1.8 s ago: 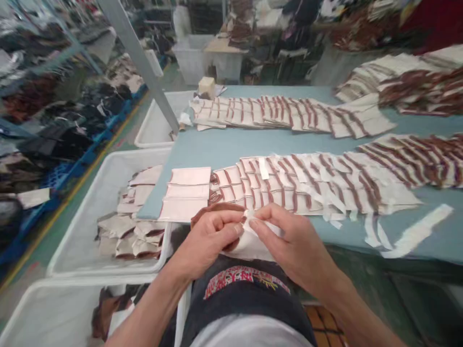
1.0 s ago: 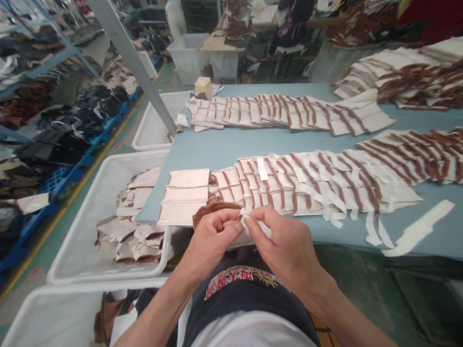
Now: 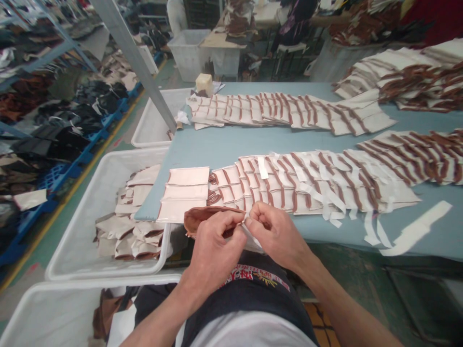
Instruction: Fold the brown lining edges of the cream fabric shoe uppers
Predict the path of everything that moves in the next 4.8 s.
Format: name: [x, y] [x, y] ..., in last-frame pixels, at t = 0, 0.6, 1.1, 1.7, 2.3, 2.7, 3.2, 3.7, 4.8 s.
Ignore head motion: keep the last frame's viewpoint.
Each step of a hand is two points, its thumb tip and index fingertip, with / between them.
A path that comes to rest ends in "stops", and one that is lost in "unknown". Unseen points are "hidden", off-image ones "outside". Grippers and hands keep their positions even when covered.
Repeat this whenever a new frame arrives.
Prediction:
cream shoe upper with brown lining: [226, 227] [236, 247] [245, 255] [255, 256] [240, 255] [244, 260] [253, 262] [240, 272] [256, 266]
white fabric strip: [252, 238] [252, 255] [257, 272] [249, 275] [253, 273] [258, 279] [266, 287] [258, 295] [271, 275]
left hand: [239, 229]/[256, 227] [230, 224]/[247, 229] [231, 232]/[243, 236] [232, 239]/[255, 234] [233, 227]/[219, 255] [241, 245]/[246, 254] [231, 246]/[222, 264] [242, 255]/[224, 256] [260, 227]/[226, 252]
right hand: [246, 221]/[257, 229] [244, 212]/[247, 207] [251, 224]/[255, 233] [253, 232]/[262, 237] [254, 223]/[250, 237] [248, 232]/[256, 245] [259, 241]/[261, 257] [245, 251]/[254, 252] [248, 238]/[261, 234]

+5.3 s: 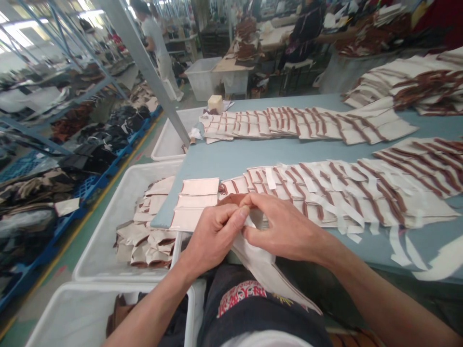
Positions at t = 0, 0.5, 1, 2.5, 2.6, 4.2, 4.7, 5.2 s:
cream shoe upper with brown lining: [255, 258] [256, 263] [256, 263] [267, 231] hidden [197, 218] [94, 152] hidden
white fabric strip: [258, 249] [245, 228] [262, 261] hidden hidden hidden hidden hidden
left hand: [249, 208]/[233, 234] [231, 204]/[226, 225] [241, 212]/[239, 241] [333, 296]/[307, 302] unknown
right hand: [247, 225]/[244, 218] [242, 231]/[241, 223] [242, 234]/[259, 229] unknown

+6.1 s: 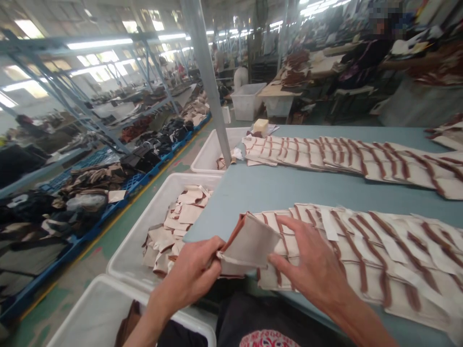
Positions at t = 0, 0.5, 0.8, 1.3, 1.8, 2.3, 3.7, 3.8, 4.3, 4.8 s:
cream shoe upper with brown lining: [247, 246] outside outside outside outside outside outside outside outside outside
left hand: [212, 260]/[219, 265] [274, 320]/[296, 290] outside outside outside outside outside outside outside outside
right hand: [278, 248]/[279, 225] outside unknown

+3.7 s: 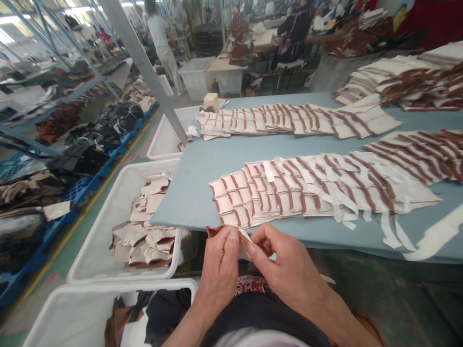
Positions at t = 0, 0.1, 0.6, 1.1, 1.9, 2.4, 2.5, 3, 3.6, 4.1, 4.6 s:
cream shoe upper with brown lining: [240, 246] [241, 249] [239, 253] [225, 259] [228, 239] [235, 233] [236, 232] [243, 225] [276, 238] [256, 244] [252, 244]
white fabric strip: [269, 171] [269, 171] [269, 171] [269, 171] [269, 171] [269, 171] [269, 171] [267, 165] [275, 187] [265, 216] [253, 217]
left hand: [235, 232]/[236, 255] [234, 232]/[232, 259] [248, 248]/[246, 264] [224, 248]/[231, 266] unknown
right hand: [248, 242]/[255, 252] [247, 245]/[254, 256] [251, 253]/[258, 262] [239, 265]/[247, 273] [249, 254]/[257, 252] [280, 181]/[281, 177] [273, 178]/[276, 173] [267, 171]/[269, 168] [280, 180]/[276, 190] [285, 227]/[277, 241] [283, 221]/[276, 220]

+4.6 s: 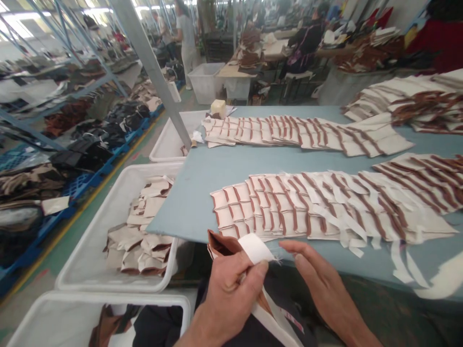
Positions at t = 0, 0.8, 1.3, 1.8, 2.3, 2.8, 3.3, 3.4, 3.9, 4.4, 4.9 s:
cream shoe upper with brown lining: [257, 289] [269, 323] [278, 320] [274, 318] [256, 301] [242, 307] [239, 304] [243, 307] [250, 310] [246, 314] [241, 312]
white fabric strip: [257, 249] [262, 264] [270, 267] [264, 271] [280, 255] [260, 291] [258, 291] [271, 278] [269, 299] [262, 299] [251, 282]
left hand: [261, 263]/[273, 270] [276, 285]/[279, 314] [268, 275]/[281, 286] [265, 266]/[270, 287] [222, 244]/[236, 266] [227, 287]/[228, 308] [228, 287]/[221, 308] [231, 284]/[224, 306] [246, 270]/[246, 292] [243, 273]/[235, 296] [239, 275]/[229, 305]
right hand: [289, 255]/[281, 250] [263, 265]/[258, 278] [268, 260]/[258, 264] [261, 258]/[255, 266] [278, 239]/[281, 254] [255, 274]/[256, 291] [253, 277]/[257, 292] [262, 273]/[266, 290] [260, 290]/[266, 306] [255, 288]/[264, 302] [252, 281]/[257, 293]

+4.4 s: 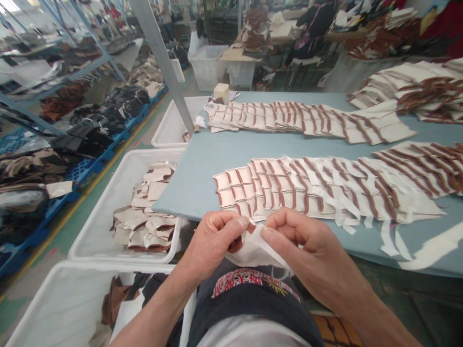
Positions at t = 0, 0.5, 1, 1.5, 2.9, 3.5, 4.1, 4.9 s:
cream shoe upper with brown lining: [252, 251] [246, 253] [244, 249] [244, 236] [255, 228] [255, 217] [251, 222] [249, 226]
white fabric strip: [264, 246] [254, 238] [262, 236] [262, 230] [280, 242] [271, 250] [261, 251] [275, 264]
left hand: [250, 220]/[241, 241] [246, 224]/[235, 249] [247, 228]/[243, 241] [247, 227]/[250, 231] [256, 211]/[260, 218] [245, 213]/[254, 216] [241, 226]/[256, 218] [255, 224]/[241, 239]
right hand: [260, 229]/[267, 243] [256, 230]/[260, 241] [256, 227]/[259, 235] [253, 224]/[257, 233] [267, 203]/[258, 188] [259, 214]/[271, 218] [253, 217]/[259, 224] [268, 226]/[267, 237]

